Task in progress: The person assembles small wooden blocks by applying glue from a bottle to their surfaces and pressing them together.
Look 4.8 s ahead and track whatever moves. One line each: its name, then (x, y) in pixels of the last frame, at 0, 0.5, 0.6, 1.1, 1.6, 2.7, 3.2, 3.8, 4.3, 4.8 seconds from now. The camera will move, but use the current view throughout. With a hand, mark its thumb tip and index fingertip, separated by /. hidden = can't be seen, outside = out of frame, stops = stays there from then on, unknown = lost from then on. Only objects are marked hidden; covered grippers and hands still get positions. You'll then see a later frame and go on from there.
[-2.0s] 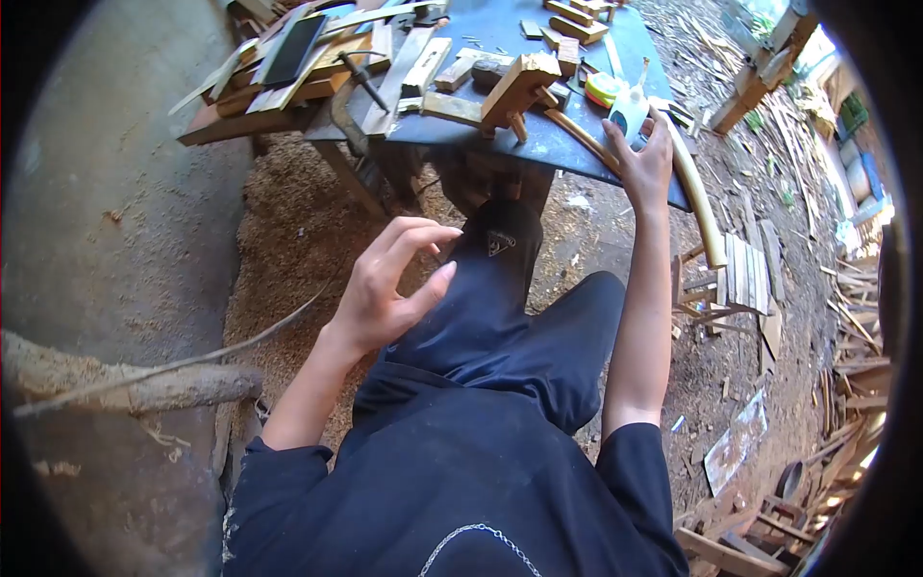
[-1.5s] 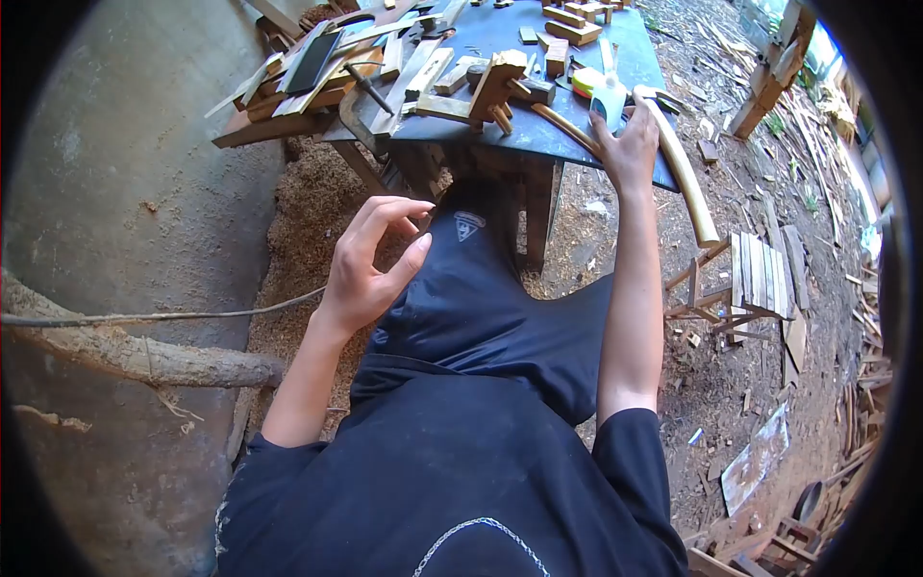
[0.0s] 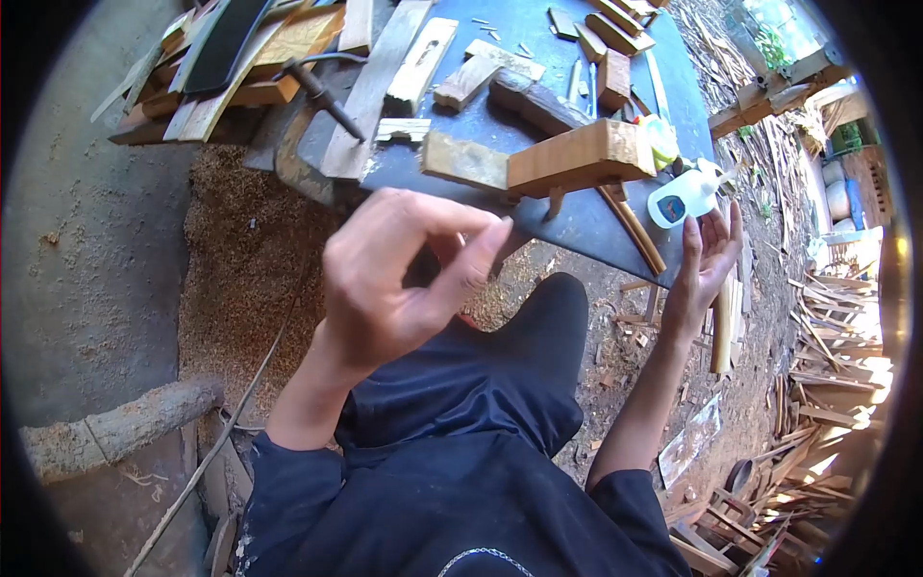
small pale wooden block: hidden hidden hidden hidden hidden hidden (118, 57) (168, 34) (185, 28) (219, 18)
left hand: (486, 236)/(474, 230) (578, 188)/(569, 186) (579, 190)/(573, 186) (569, 193)/(563, 188) (549, 212)/(545, 204) (533, 216)/(528, 222) (522, 242)/(522, 217) (128, 33)/(133, 17) (183, 34)/(176, 17) unknown
right hand: (691, 218)/(731, 203) (685, 229)/(760, 223) (684, 229)/(759, 220) (685, 229)/(753, 213) (679, 228)/(750, 213) (684, 228)/(750, 212) (682, 227)/(745, 210) (667, 336)/(746, 287) (265, 363)/(176, 301) (322, 250)/(296, 106)

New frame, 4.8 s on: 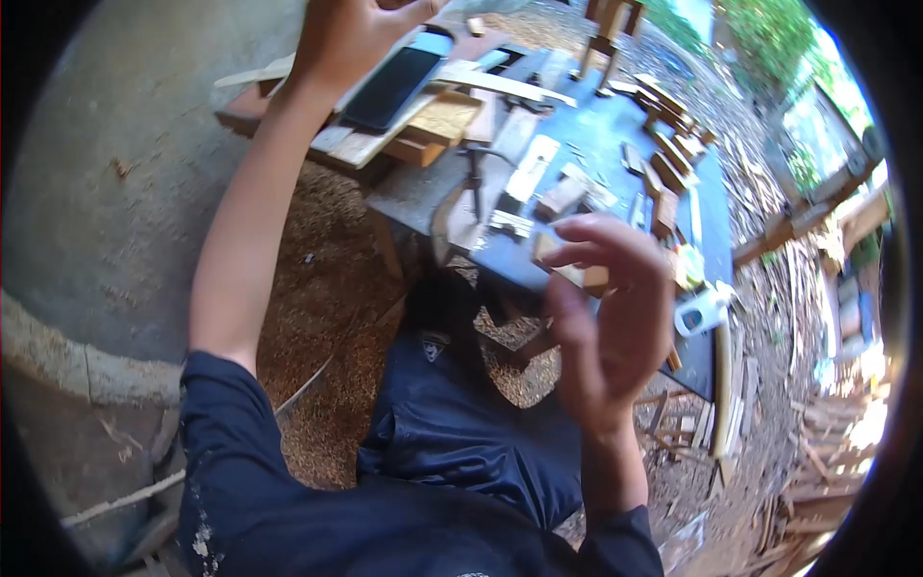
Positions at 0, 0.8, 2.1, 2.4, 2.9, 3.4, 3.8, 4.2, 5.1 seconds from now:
small pale wooden block: (400, 69) (743, 305) (694, 262) (696, 267) (701, 273) stops
left hand: outside (704, 344)/(759, 298) (678, 270)/(679, 240) (686, 288)/(695, 250) (690, 290)/(699, 261) (689, 285)/(699, 258) (686, 246)/(679, 231) (687, 262)/(684, 243) (685, 294)/(695, 268)
right hand: (544, 283)/(584, 213) (732, 340)/(761, 279) (699, 296)/(706, 268) (697, 300)/(703, 265) (696, 305)/(707, 267) (698, 309)/(709, 272) (698, 310)/(709, 275) (711, 309)/(720, 277) (702, 312)/(715, 274)

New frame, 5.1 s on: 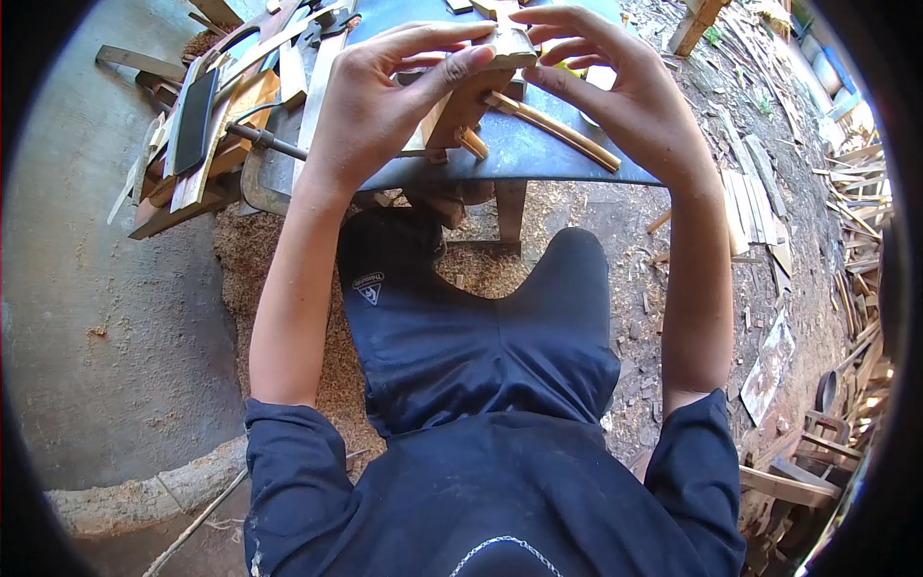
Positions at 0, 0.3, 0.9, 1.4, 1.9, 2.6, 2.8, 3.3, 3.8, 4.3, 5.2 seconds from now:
white plastic glue bottle: (598, 87) (598, 87) (598, 87) (598, 87) (598, 87) (598, 87) (598, 87) (598, 87) (581, 7) (538, 5) (521, 14)
small pale wooden block: (511, 40) (507, 39) (507, 36) (510, 35) (515, 36) (520, 37) (523, 41) (491, 39) (481, 32) (439, 25) (458, 169)
left hand: (480, 68)/(488, 35) (478, 64)/(484, 30) (474, 62)/(484, 28) (483, 75)/(482, 22) (489, 69)/(497, 27) (487, 69)/(492, 33) (495, 67)/(500, 29) (460, 56)/(455, 18) (445, 50)/(440, 12) (400, 45)/(402, 13) (435, 186)/(427, 155)
right hand: (534, 72)/(523, 22) (534, 73)/(519, 18) (532, 70)/(520, 15) (546, 64)/(527, 25) (552, 66)/(531, 27) (552, 76)/(537, 30) (553, 75)/(542, 32) (612, 82)/(671, 42) outside outside outside

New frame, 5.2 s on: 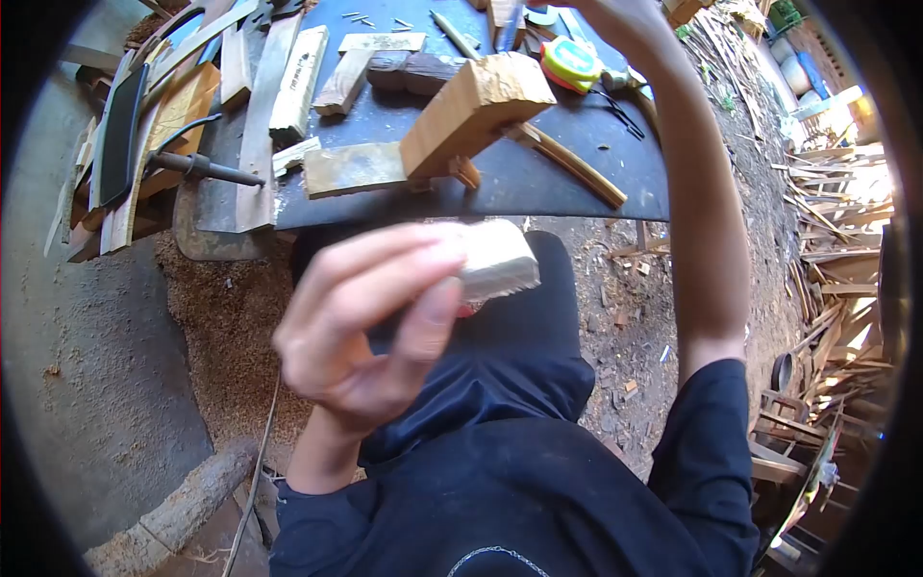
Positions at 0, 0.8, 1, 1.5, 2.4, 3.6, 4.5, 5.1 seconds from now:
small pale wooden block: (492, 260) (617, 175) (613, 175) (611, 173) hidden (611, 176) stops
blue and white pen: (512, 27) (698, 187) (711, 189) (688, 195) stops
left hand: (453, 276)/(450, 240) (606, 178)/(602, 161) (609, 190)/(607, 165) (591, 187)/(605, 160) unknown
right hand: outside (731, 170)/(732, 133) (699, 164)/(679, 135) (647, 184)/(653, 176) (644, 183)/(648, 175) stops

